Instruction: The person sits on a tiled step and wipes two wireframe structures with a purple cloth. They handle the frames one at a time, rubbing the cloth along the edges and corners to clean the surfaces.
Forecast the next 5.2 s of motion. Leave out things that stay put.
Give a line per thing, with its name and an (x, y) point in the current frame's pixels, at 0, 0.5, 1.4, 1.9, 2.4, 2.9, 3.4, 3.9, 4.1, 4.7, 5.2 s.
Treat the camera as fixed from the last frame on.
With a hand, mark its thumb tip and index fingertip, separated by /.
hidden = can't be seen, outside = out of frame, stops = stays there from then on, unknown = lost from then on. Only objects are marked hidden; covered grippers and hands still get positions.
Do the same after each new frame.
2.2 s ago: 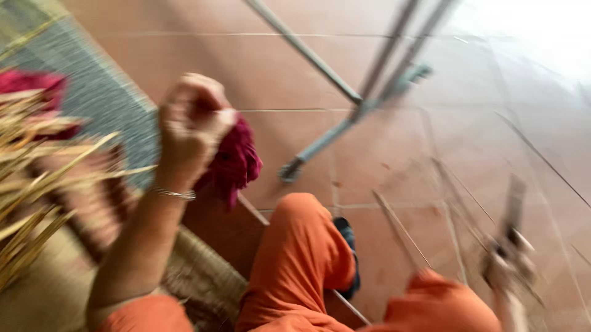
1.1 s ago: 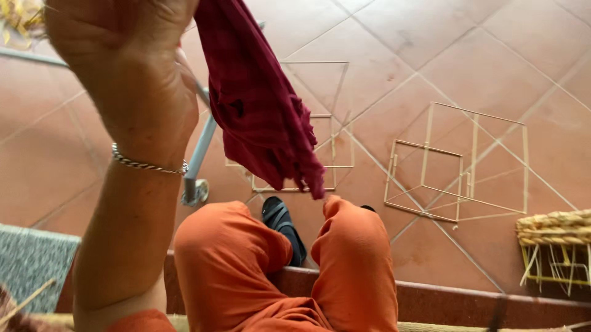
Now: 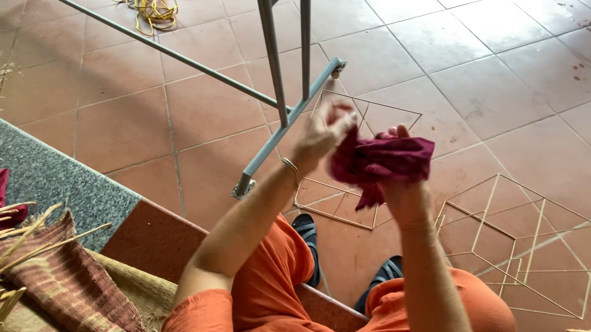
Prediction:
purple cloth: (383, 161) (353, 170) (327, 152) (381, 157) (313, 188) (362, 204) (357, 200) (439, 163) (424, 158) (424, 174) (393, 165)
gold wire basket frame: (356, 159) (356, 159) (356, 159) (356, 159) (353, 147) (349, 148) (351, 148) (355, 148) (355, 148) (348, 153) (344, 151)
left hand: (350, 121)/(351, 115) (352, 177)/(357, 173) (313, 126)/(316, 130) (339, 150)/(342, 141) (296, 156)/(299, 165) (296, 153)/(297, 161) (294, 153)/(295, 160) (330, 158)/(329, 139) (380, 194)/(389, 165) (371, 195)/(369, 187) (388, 221)/(382, 214)
right hand: (401, 157)/(397, 135) (348, 163)/(354, 157) (310, 165)/(314, 139) (387, 144)/(383, 140) (316, 185)/(312, 170) (396, 192)/(385, 178) (380, 201)/(373, 191) (463, 154)/(455, 143) (454, 148)/(438, 138) (426, 184)/(436, 169) (400, 170)/(403, 161)

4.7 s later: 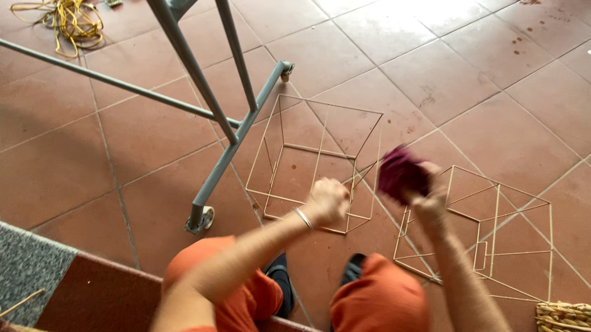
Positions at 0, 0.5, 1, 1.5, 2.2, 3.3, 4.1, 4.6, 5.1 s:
purple cloth: (401, 175) (368, 163) (370, 202) (348, 182) (411, 179) (363, 206) (358, 181) (384, 171) (388, 177)
gold wire basket frame: (316, 162) (311, 160) (330, 165) (319, 159) (324, 159) (318, 158) (315, 162) (316, 167) (317, 172)
left hand: (347, 203)/(345, 193) (368, 229)/(362, 221) (347, 237)/(335, 241) (302, 210)/(307, 207) (283, 205)/(288, 208) (337, 205)/(326, 209) (340, 230)/(335, 222) (324, 241)/(320, 244) (317, 242)/(317, 246)
right hand: (404, 186)/(413, 169) (377, 169)/(378, 158) (377, 203)/(380, 192) (348, 189)/(355, 178) (412, 175)/(416, 167) (369, 207)/(370, 194) (369, 190)/(373, 178) (387, 177)/(390, 166) (391, 177)/(396, 165)

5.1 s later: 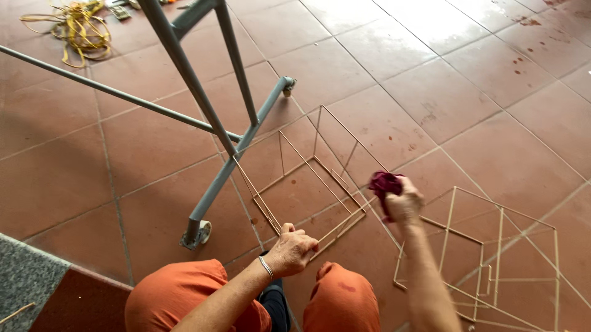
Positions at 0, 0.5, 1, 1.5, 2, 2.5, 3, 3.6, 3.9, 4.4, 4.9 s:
purple cloth: (384, 187) (379, 172) (322, 109) (376, 165) (373, 184) (310, 147) (322, 164) (395, 180) (378, 174) (382, 206) (370, 195)
gold wire basket frame: (312, 181) (307, 176) (316, 170) (311, 178) (315, 177) (330, 171) (329, 170) (325, 172) (337, 188) (336, 185) (356, 196)
left hand: (312, 251)/(312, 255) (322, 253)/(311, 256) (273, 260)/(262, 266) (325, 241)/(314, 246) (328, 240)/(316, 245) (335, 245)/(322, 246) (336, 245)/(323, 244) (334, 211)/(326, 219) (341, 194)/(341, 198) (331, 185)/(332, 192) (293, 176)/(298, 181)
right hand: (387, 187)/(392, 175) (381, 177)/(377, 162) (329, 121)/(324, 101) (382, 175)/(380, 158) (379, 201)/(376, 182) (317, 152)/(311, 142) (327, 175)/(321, 165) (401, 193)/(405, 175) (371, 182)/(380, 169) (375, 216)/(388, 196) (368, 206)/(369, 182)

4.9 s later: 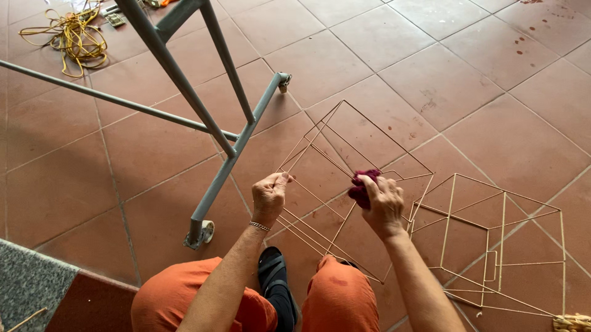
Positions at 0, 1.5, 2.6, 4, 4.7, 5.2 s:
purple cloth: (363, 187) (374, 214) (381, 210) (355, 203) (374, 204) (408, 197)
gold wire basket frame: (349, 189) (350, 168) (328, 174) (329, 168) (326, 174) (320, 171)
left hand: (285, 172)/(291, 177) (296, 184)/(299, 187) (349, 224)/(344, 219) (339, 233)/(334, 235) (331, 240)/(328, 239) (303, 219)/(303, 212)
right hand: (362, 199)/(362, 175) (338, 217)/(336, 203) (380, 207)/(393, 194) (367, 201)/(372, 192) (385, 194)/(389, 192) (407, 201)/(412, 193)

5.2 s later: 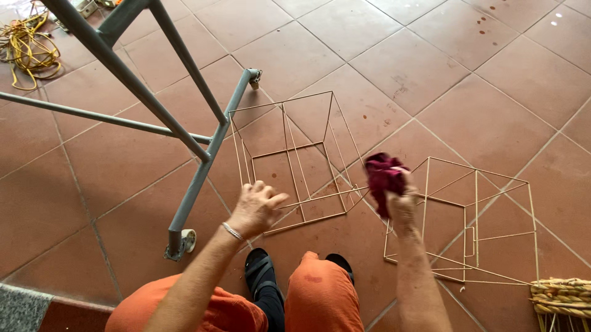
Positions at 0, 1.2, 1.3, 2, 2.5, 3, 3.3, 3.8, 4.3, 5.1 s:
purple cloth: (382, 179) (348, 151) (349, 174) (299, 161) (320, 163) (401, 184) (428, 186) (360, 181) (318, 159) (300, 208)
gold wire basket frame: (294, 161) (292, 176) (289, 176) (282, 178) (282, 178) (282, 178) (281, 181) (331, 188) (319, 181) (316, 171)
left hand: (282, 211)/(281, 204) (303, 234)/(284, 237) (303, 233)/(284, 235) (286, 144)/(300, 138) (316, 155)/(316, 143) (366, 233)/(337, 207) (329, 204)/(326, 211) (267, 202)/(275, 203) (261, 212)/(264, 211) (256, 201)/(266, 205)
right hand: (382, 184)/(386, 175) (355, 149)/(354, 138) (353, 169)/(353, 159) (297, 181)/(306, 129) (327, 164)/(326, 150) (428, 165)/(427, 158) (450, 172)/(457, 162) (356, 181)/(365, 168) (318, 159)/(319, 145) (299, 221)/(294, 203)

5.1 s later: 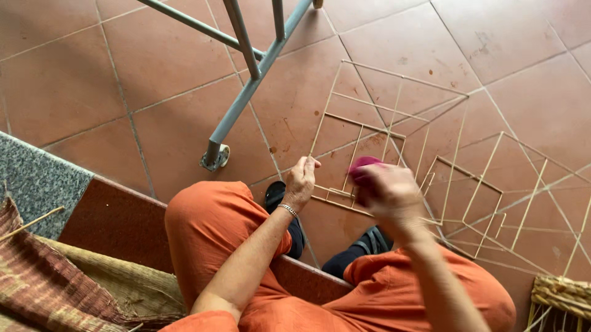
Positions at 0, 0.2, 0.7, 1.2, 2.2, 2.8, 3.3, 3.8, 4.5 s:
purple cloth: (367, 179) (347, 192) (403, 203) (400, 197) (311, 139) (415, 203) (378, 211) (423, 134) (394, 201)
gold wire basket frame: (383, 143) (388, 141) (383, 147) (384, 142) (394, 143) (377, 133) (356, 125) (340, 127) (344, 138)
left hand: (310, 158)/(316, 164) (309, 159)/(315, 166) (309, 161)/(315, 172) (308, 160)/(313, 170) (293, 156)/(316, 154) (296, 133)/(299, 133) (369, 213)/(371, 190) (361, 227)/(361, 209) (361, 207)/(356, 204)
right hand: (361, 191)/(361, 173) (351, 210)/(341, 199) (400, 215)/(401, 191) (399, 204)/(395, 194) (311, 148)/(310, 135) (419, 222)/(415, 207) (376, 213)/(385, 193) (426, 129)/(438, 119) (408, 202)/(411, 189)

